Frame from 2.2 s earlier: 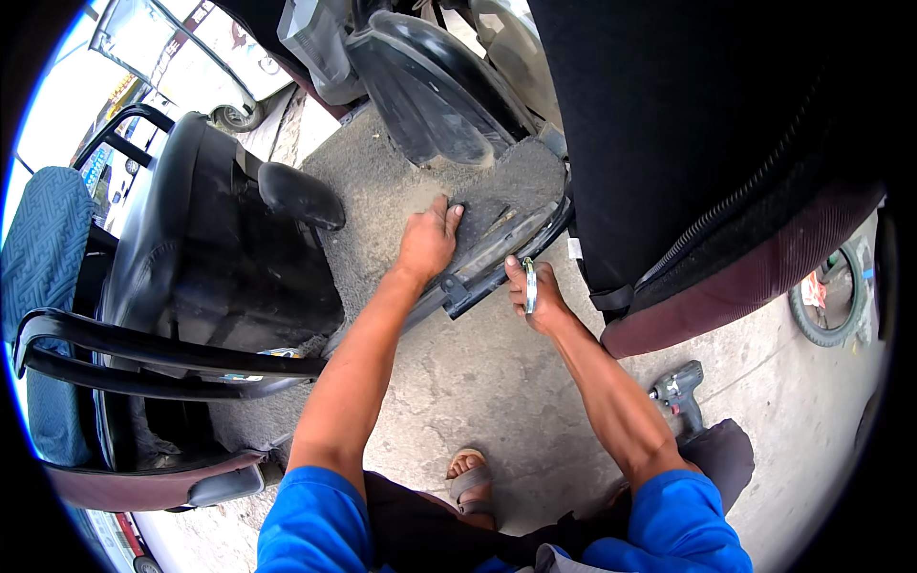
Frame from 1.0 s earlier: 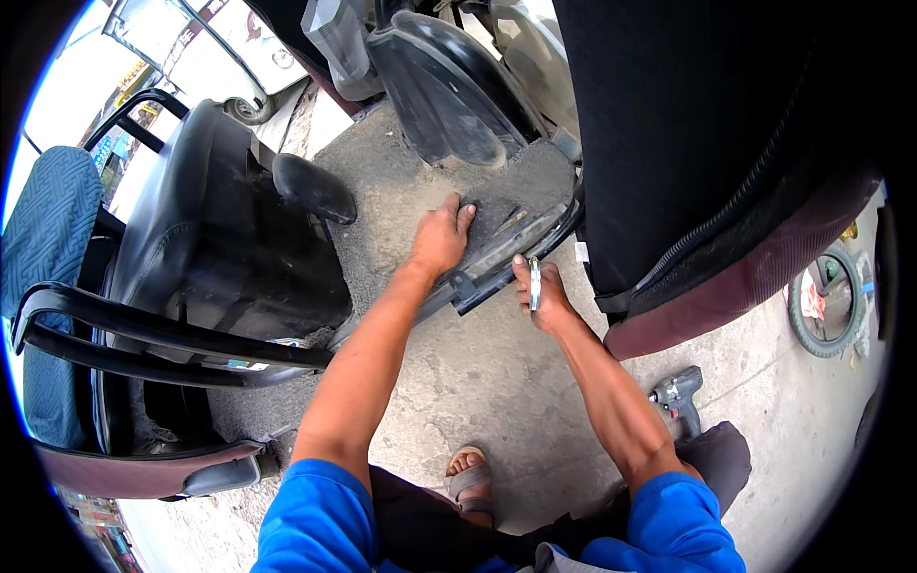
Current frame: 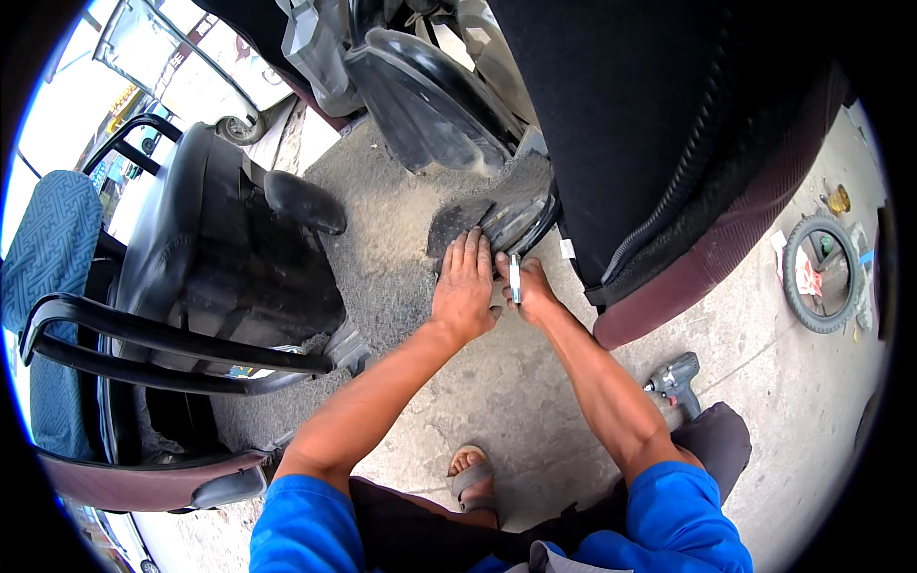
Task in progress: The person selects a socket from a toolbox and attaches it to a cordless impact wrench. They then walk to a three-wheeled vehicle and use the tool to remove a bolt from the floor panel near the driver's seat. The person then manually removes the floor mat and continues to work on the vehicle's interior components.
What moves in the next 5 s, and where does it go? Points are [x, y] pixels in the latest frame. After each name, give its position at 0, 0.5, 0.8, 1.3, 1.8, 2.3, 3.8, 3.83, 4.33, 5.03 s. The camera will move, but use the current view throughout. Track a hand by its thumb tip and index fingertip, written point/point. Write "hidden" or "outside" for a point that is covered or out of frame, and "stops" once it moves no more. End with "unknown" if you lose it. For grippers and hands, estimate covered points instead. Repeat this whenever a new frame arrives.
silver metal hose clamp: [514, 278] [520, 278] [529, 277] [552, 288] [582, 294] [585, 307] [586, 282] [585, 285] [550, 277] [548, 247]
curved black metal frame tube: [530, 239] [530, 240] [539, 233] [545, 245] [570, 246] [580, 237] [584, 223] [583, 225] [565, 249] [571, 247]
left hand: [494, 310]/[481, 245] [477, 290]/[470, 229] [481, 285]/[479, 228] [492, 288]/[483, 227] [524, 308]/[533, 255] [558, 304]/[565, 291] [563, 278]/[544, 270] [563, 277]/[544, 268] [538, 268]/[515, 254] [537, 305]/[515, 245]
right hand: [496, 253]/[508, 275] [497, 255]/[508, 275] [501, 255]/[514, 271] [512, 277]/[527, 281] [544, 282]/[554, 289] [562, 292]/[564, 298] [582, 288]/[575, 270] [582, 289]/[575, 272] [558, 301]/[545, 298] [562, 262]/[552, 281]

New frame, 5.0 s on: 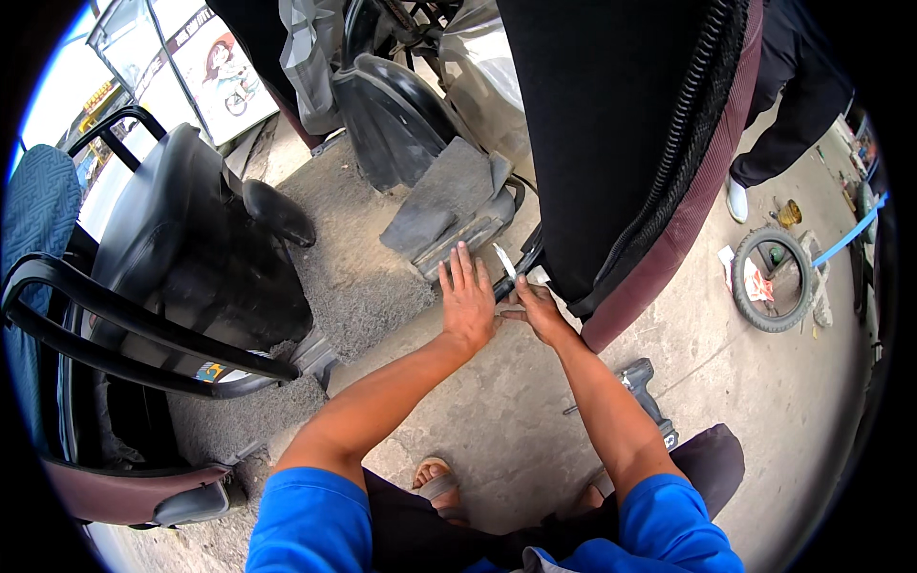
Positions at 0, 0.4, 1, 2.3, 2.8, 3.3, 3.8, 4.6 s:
silver metal hose clamp: [506, 264] [492, 266] [515, 266] [513, 285] [502, 284] hidden hidden [505, 266]
curved black metal frame tube: [527, 262] [517, 264] [518, 248] [510, 268] [498, 271] hidden hidden [513, 239]
left hand: [496, 317]/[476, 259] [475, 309]/[452, 250] [467, 301]/[451, 245] [457, 331]/[428, 264] [450, 327]/[424, 255] [445, 344]/[421, 281] [454, 344]/[438, 285] [452, 297]/[433, 261]
right hand: [520, 277]/[510, 295] [510, 273]/[500, 292] [510, 280]/[516, 287] [506, 262]/[499, 275] [499, 260]/[494, 274] [506, 280]/[498, 291] [502, 283]/[496, 293] [494, 251]/[490, 257]

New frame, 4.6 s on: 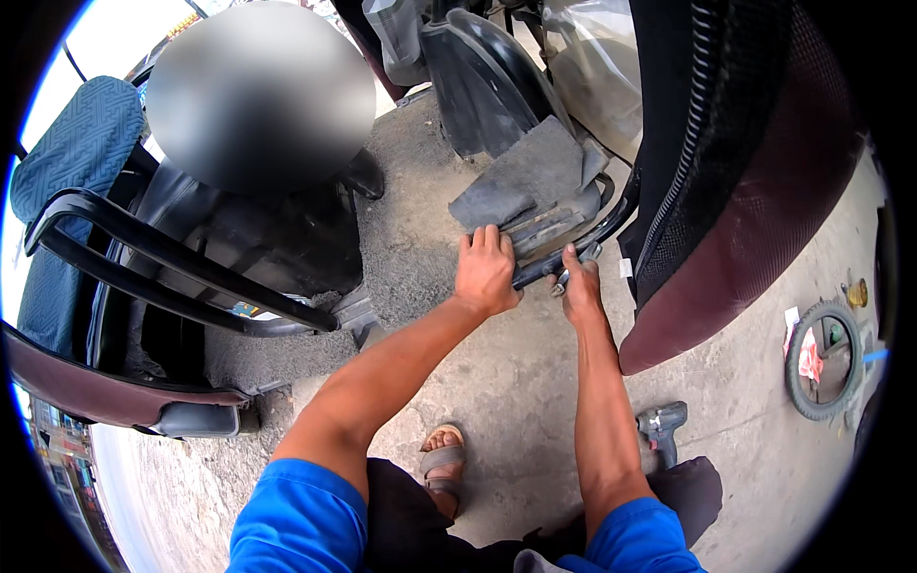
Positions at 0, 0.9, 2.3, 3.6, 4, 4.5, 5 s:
silver metal hose clamp: [576, 266] [579, 269] [566, 266] [558, 259] [552, 259] [543, 250] [546, 252]
curved black metal frame tube: [590, 241] [598, 235] [586, 237] [599, 225] [602, 223] stops
right hand: [568, 247]/[563, 252] [573, 244]/[565, 250] [563, 242]/[552, 250] [574, 266]/[567, 282] [563, 269]/[558, 294] [544, 252]/[558, 277] [554, 258]/[557, 259]

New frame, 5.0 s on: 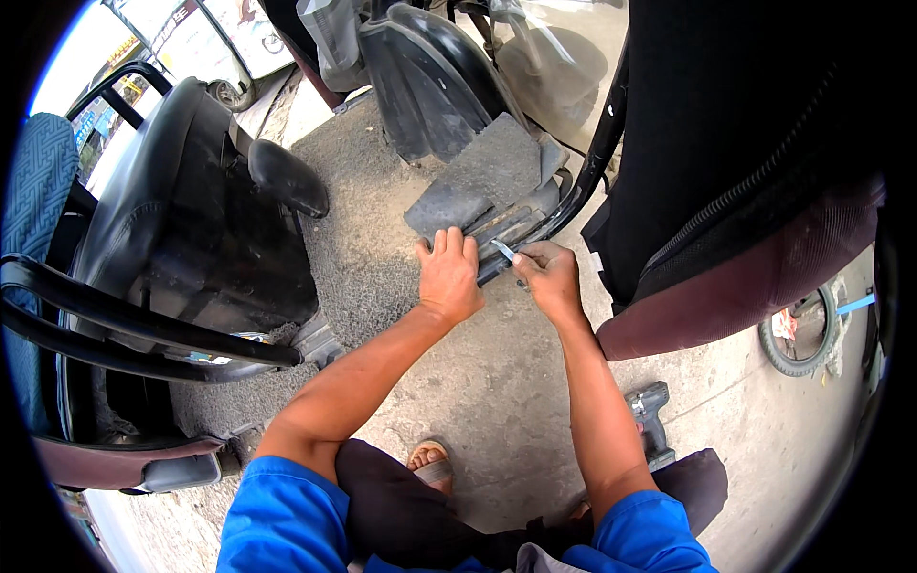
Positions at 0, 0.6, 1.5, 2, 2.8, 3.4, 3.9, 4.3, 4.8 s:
left hand: [469, 286]/[468, 251] [468, 282]/[469, 252] [467, 283]/[468, 254] [468, 281]/[469, 252] [467, 283]/[495, 239] stops
right hand: [515, 259]/[518, 259] [526, 272]/[521, 286] [509, 243]/[512, 258] [500, 244]/[497, 256] [508, 237]/[505, 267] [521, 254]/[489, 286] [510, 251]/[501, 273] stops

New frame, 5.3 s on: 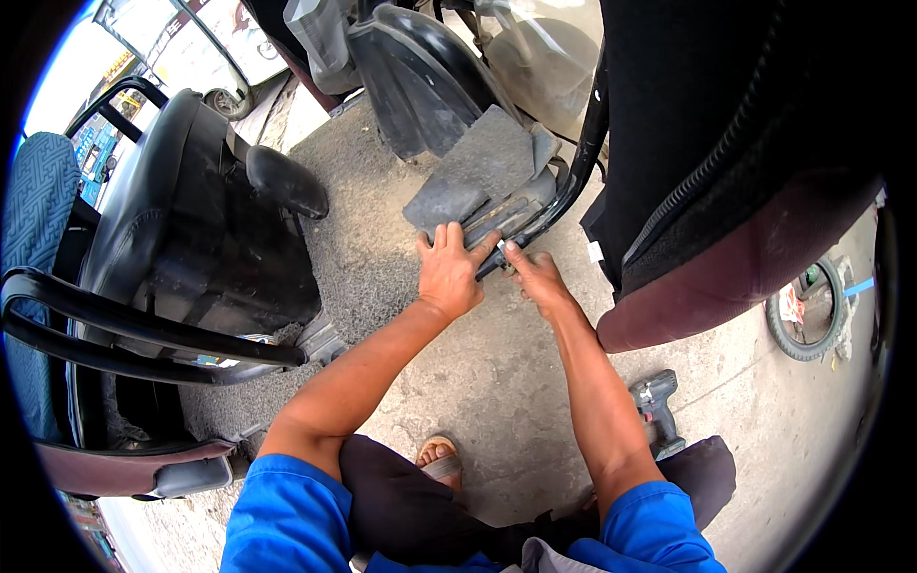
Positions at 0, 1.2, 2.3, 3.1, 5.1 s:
cordless impact wrench: [656, 405] [656, 405] [656, 405] [656, 405] [653, 427]
curved black metal frame tube: [560, 205] [562, 204] [480, 262] [509, 252] [559, 212]
left hand: [471, 276]/[496, 234] [504, 283]/[474, 231] [523, 316]/[511, 300] [466, 247]/[484, 240] [494, 238]/[499, 244]
right hand: [507, 240]/[505, 257] [502, 245]/[506, 268] [501, 243]/[506, 261] [503, 247]/[504, 264] [649, 426]/[665, 397]

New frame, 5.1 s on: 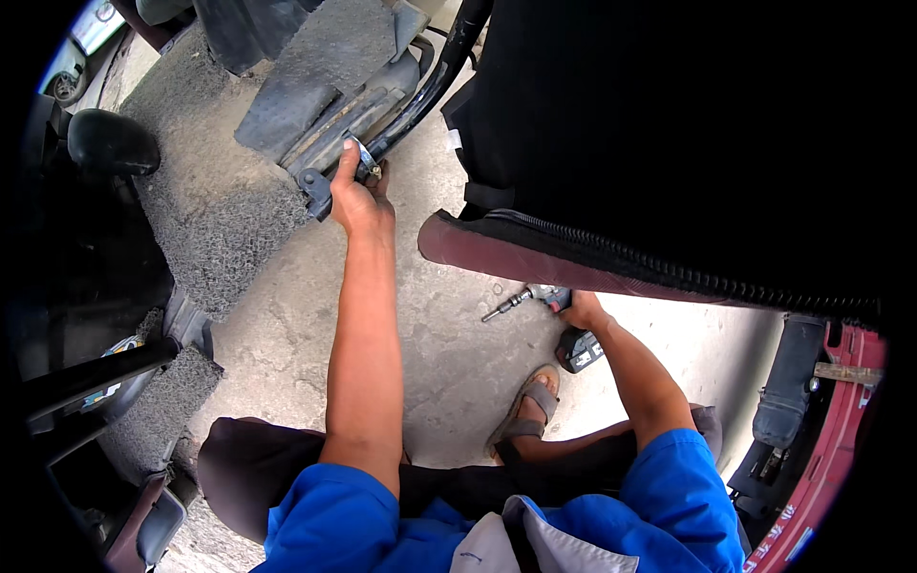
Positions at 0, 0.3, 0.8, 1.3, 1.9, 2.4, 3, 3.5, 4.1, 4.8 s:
cordless impact wrench: [563, 315] [564, 312] [548, 319] [507, 335] [462, 373] [472, 379] [482, 378] [515, 351] [402, 388] [520, 191]
curved black metal frame tube: [424, 100] [424, 99] [423, 100] [418, 104] [418, 104] [426, 96] [432, 97] [432, 93] [432, 96] [443, 83]
right hand: [557, 314]/[566, 283] [560, 317]/[568, 297] [546, 324]/[553, 305] [506, 342]/[512, 323] [475, 383]/[477, 372] [475, 393]/[474, 377] [470, 381]/[463, 383] [527, 347]/[504, 350] [449, 374]/[405, 381] [533, 178]/[514, 180]

